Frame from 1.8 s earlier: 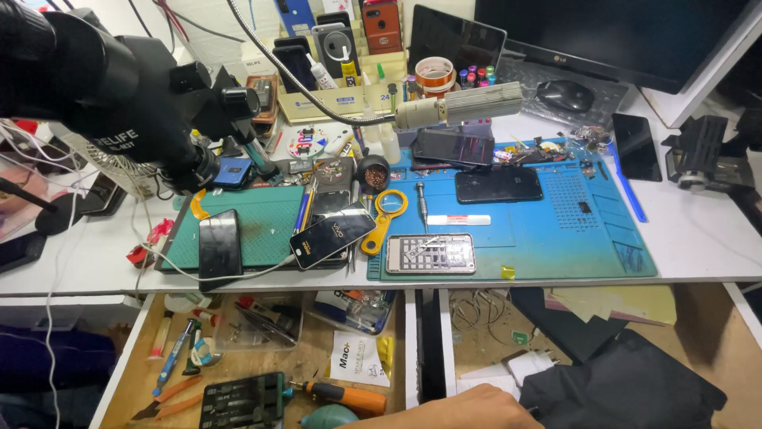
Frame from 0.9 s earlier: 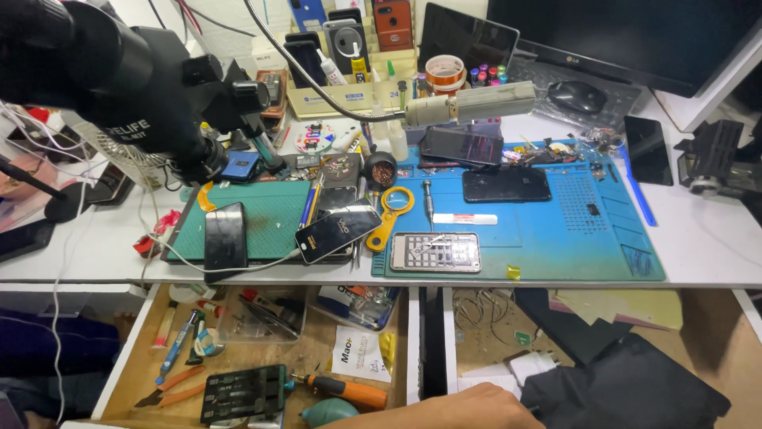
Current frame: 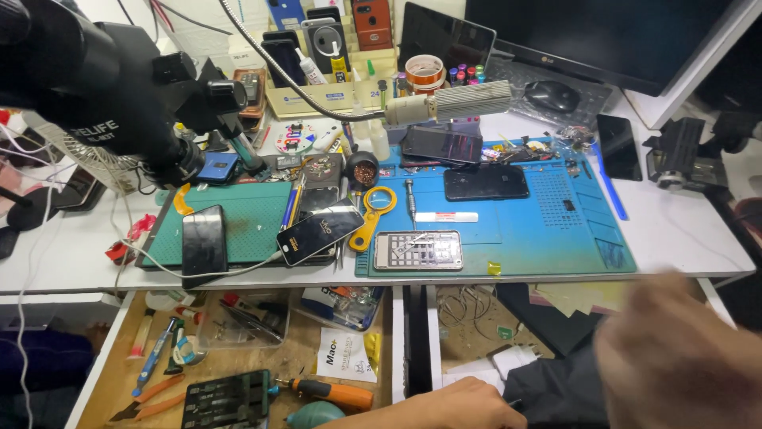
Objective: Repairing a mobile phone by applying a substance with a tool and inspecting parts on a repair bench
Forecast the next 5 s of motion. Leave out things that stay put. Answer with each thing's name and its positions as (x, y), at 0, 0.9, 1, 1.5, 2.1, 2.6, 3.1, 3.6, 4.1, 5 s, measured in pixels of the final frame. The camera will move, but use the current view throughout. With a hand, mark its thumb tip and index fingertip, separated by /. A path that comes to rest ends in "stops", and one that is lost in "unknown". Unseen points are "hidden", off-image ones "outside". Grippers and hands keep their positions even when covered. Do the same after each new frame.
left hand: outside (496, 292)/(499, 263) (495, 285)/(496, 267) (496, 273)/(491, 279) (502, 283)/(503, 271) (496, 270)/(492, 274) (494, 252)/(498, 259) (485, 248)/(490, 254) (478, 261)/(484, 271) (476, 267)/(477, 267)

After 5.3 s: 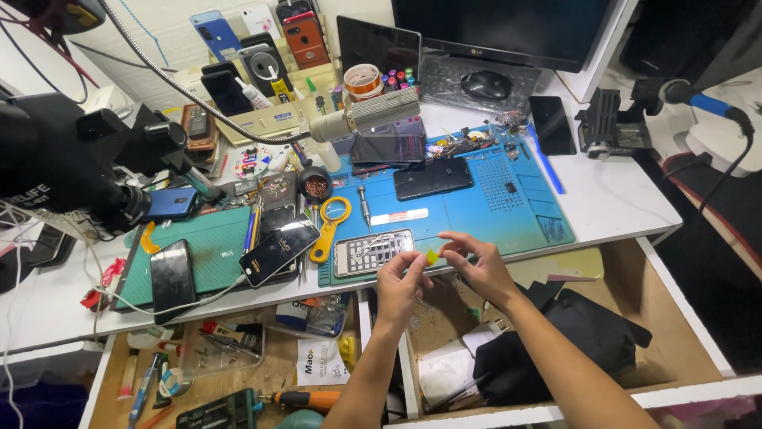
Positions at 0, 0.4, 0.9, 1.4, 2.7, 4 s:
small yellow tape piece: (432, 256) (437, 255) (433, 258) hidden (398, 249) (260, 296)
left hand: (423, 257)/(425, 258) (427, 261)/(421, 248) (429, 257)/(430, 258) (438, 269)/(438, 266) (394, 252)/(392, 248) (255, 297)/(240, 321)
right hand: (441, 254)/(436, 237) (439, 259)/(437, 263) (435, 265)/(430, 268) (440, 267)/(436, 263) (441, 255)/(435, 256) (443, 264)/(440, 266)

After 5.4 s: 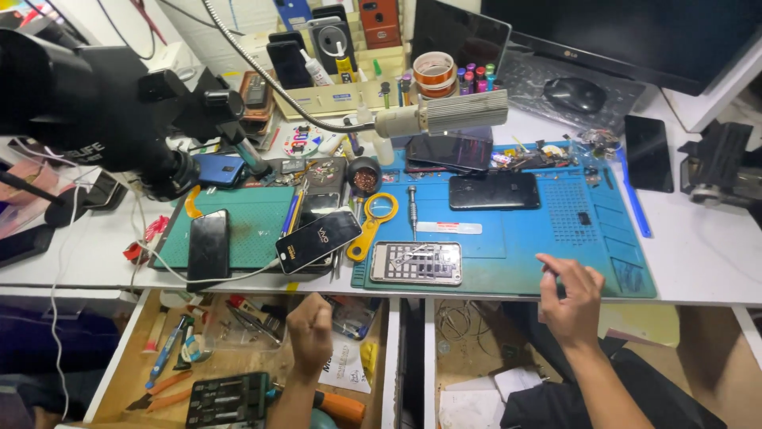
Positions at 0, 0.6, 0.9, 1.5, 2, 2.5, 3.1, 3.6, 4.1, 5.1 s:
large black smartphone: (449, 150) (449, 150) (449, 150) (461, 153) (464, 148) (475, 131) (551, 247) (554, 258) (554, 258) (536, 266)
left hand: (324, 308)/(325, 327) (461, 236)/(476, 242) (435, 186)/(464, 150) (449, 162)/(473, 122) (456, 157)/(458, 130) (467, 148)/(448, 136) (544, 266)/(524, 229) (569, 282)/(545, 244) (569, 284)/(546, 244) (419, 293)/(440, 233)
right hand: (548, 273)/(536, 260) (560, 261)/(552, 242) (566, 262)/(552, 246) (562, 261)/(547, 248) (563, 258)/(546, 247) (562, 259)/(546, 247) (584, 279)/(607, 247) (585, 275)/(605, 243) (584, 272)/(601, 241) (578, 270)/(596, 238)

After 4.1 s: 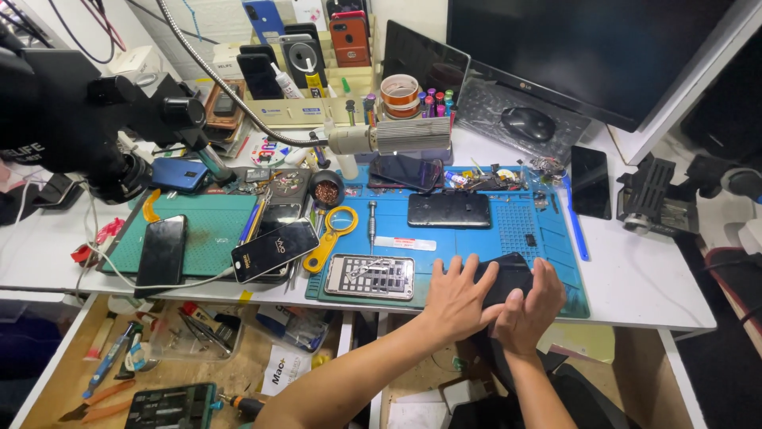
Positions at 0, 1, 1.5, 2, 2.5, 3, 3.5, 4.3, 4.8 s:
silver phone frame with grid pattern: (369, 276) (378, 282) (376, 274) (366, 245) (259, 219) (219, 216) (220, 216) (218, 228) (218, 228)
large black smartphone: (497, 279) (474, 287) (475, 288) (475, 289) (475, 286) (473, 283) (475, 285) (484, 283) (493, 281)
left hand: (510, 305)/(492, 265) (370, 308)/(393, 250) (370, 302)/(392, 238) (361, 276)/(374, 200) (263, 247)/(251, 177) (236, 221)/(200, 190) (238, 222)/(199, 192) (405, 195)/(429, 158) (479, 311)/(486, 259)
right hand: (521, 293)/(538, 264) (516, 291)/(534, 261) (513, 290)/(528, 261) (513, 290)/(529, 262) (513, 288)/(529, 261) (507, 288)/(524, 260) (506, 285)/(521, 261) (510, 281)/(522, 263) (525, 292)/(525, 261)

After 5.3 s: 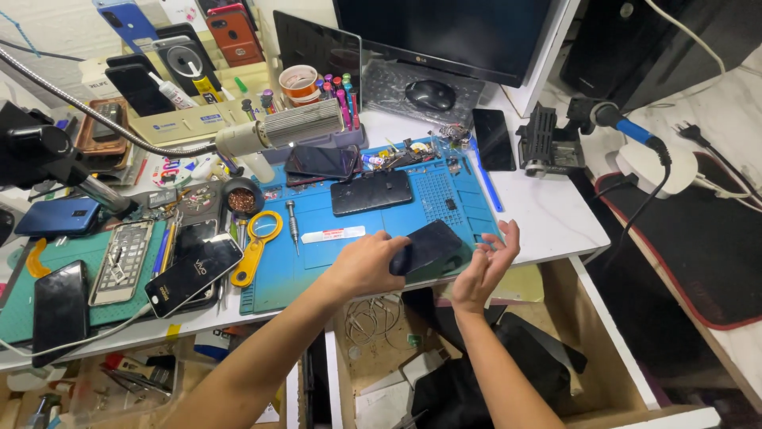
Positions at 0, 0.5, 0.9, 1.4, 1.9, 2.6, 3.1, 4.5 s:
large black smartphone: (426, 253) (406, 221) (487, 214) (533, 219) stops
dark navy phone with white label: (320, 161) (320, 161) (320, 161) (320, 161) (320, 161) (320, 161) (335, 163) (355, 249)
left hand: (399, 283)/(407, 244) (391, 239)/(396, 227) (472, 241)/(473, 214) (517, 249)/(520, 216) (530, 259)/(527, 215) (306, 184)/(318, 148) (322, 185)/(339, 142) (329, 225)/(389, 231)
right hand: (479, 253)/(513, 222) (429, 259)/(417, 269) (404, 274)/(400, 280) (406, 276)/(407, 286) (409, 277)/(408, 288) (411, 271)/(406, 284) (411, 272)/(406, 284) (408, 266)/(407, 277)

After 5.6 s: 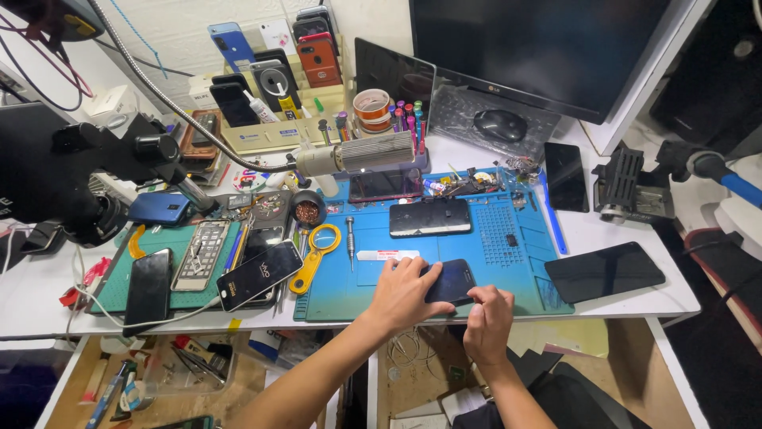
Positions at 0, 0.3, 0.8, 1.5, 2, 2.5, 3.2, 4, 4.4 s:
red phone with white label: (385, 185) (385, 185) (395, 183) (404, 191) (423, 254) (428, 255) (450, 278) stops
left hand: (454, 310)/(438, 265) (416, 227)/(416, 211) (373, 205)/(386, 172) (379, 212)/(387, 204) (419, 272)/(428, 253) (405, 271)/(419, 255) (415, 289)/(428, 280) (434, 312)/(429, 275) (438, 314)/(435, 271)
right hand: (479, 305)/(470, 294) (474, 307)/(467, 295) (470, 308)/(463, 297) (469, 303)/(464, 291) (469, 300)/(463, 287) (465, 301)/(461, 286) (455, 298)/(455, 294) (462, 300)/(457, 304) (462, 300)/(457, 305)

